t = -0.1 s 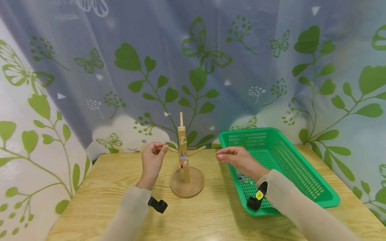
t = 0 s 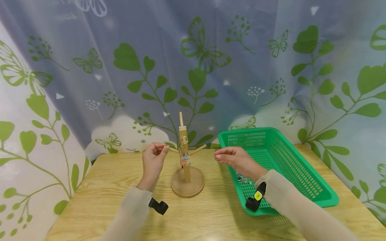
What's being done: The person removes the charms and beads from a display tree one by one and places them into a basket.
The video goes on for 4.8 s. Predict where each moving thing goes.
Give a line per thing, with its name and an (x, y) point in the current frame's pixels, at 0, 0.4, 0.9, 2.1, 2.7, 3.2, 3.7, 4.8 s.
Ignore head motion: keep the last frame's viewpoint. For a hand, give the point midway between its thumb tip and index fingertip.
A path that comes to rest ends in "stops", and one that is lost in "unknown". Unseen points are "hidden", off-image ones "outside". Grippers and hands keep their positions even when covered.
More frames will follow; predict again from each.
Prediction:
cartoon charm keychain: (186, 159) (188, 161) (188, 161) (188, 161) (187, 161) (183, 161) (181, 163) (195, 149)
right hand: (214, 154) (210, 154) (203, 156) (195, 158) (189, 164) (185, 165) (186, 165) (198, 154)

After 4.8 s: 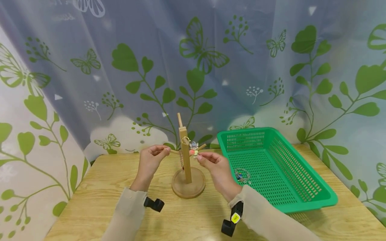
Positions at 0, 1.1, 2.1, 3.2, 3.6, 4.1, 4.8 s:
cartoon charm keychain: (194, 149) (196, 140) (194, 135) (217, 132) (225, 132) (234, 137) (241, 146)
left hand: (171, 147) (171, 147) (171, 147) (168, 149) (167, 149) (167, 148) (165, 137)
right hand: (197, 154) (199, 146) (199, 141) (220, 137) (227, 137) (236, 141) (244, 146)

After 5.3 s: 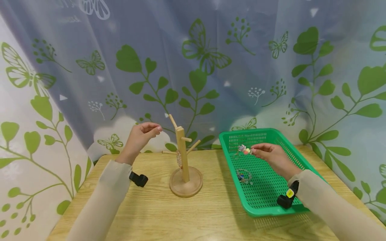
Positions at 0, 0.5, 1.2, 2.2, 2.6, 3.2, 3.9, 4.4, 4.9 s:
cartoon charm keychain: (244, 150) (246, 152) (243, 162) (247, 173) stops
left hand: (164, 127) (167, 121) (174, 117) (175, 118) (172, 118) (168, 119) (166, 122) (164, 124) (164, 126)
right hand: (248, 148) (248, 149) (246, 158) (246, 159) (247, 153) (245, 150) (232, 152) (218, 155) (201, 165)

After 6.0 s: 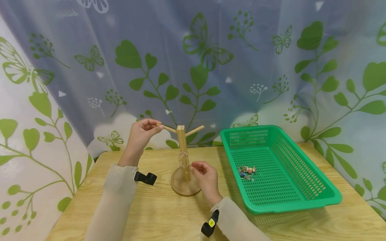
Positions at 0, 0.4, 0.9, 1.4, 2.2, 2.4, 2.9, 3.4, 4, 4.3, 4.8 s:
pale pink bead bracelet: (183, 160) (183, 160) (184, 159) (184, 160) (184, 160) (184, 159) (182, 159) (180, 162) (189, 168) (197, 171) (212, 172)
right hand: (191, 163) (188, 163) (188, 160) (188, 160) (186, 154) (185, 153) (184, 152) (182, 155) (190, 160) (197, 164) (212, 164)

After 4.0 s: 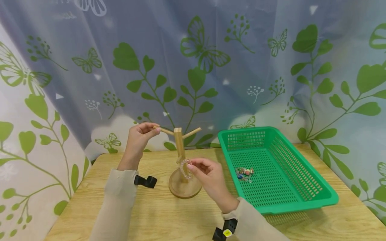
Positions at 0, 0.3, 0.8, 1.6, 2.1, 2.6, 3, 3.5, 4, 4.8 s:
pale pink bead bracelet: (186, 169) (194, 173) (209, 174) (228, 173) (239, 171) (246, 168) (251, 164) (253, 160) (251, 158) (246, 159)
right hand: (188, 162) (195, 165) (209, 166) (227, 164) (236, 164) (244, 160) (248, 157) (250, 153) (249, 150) (243, 152)

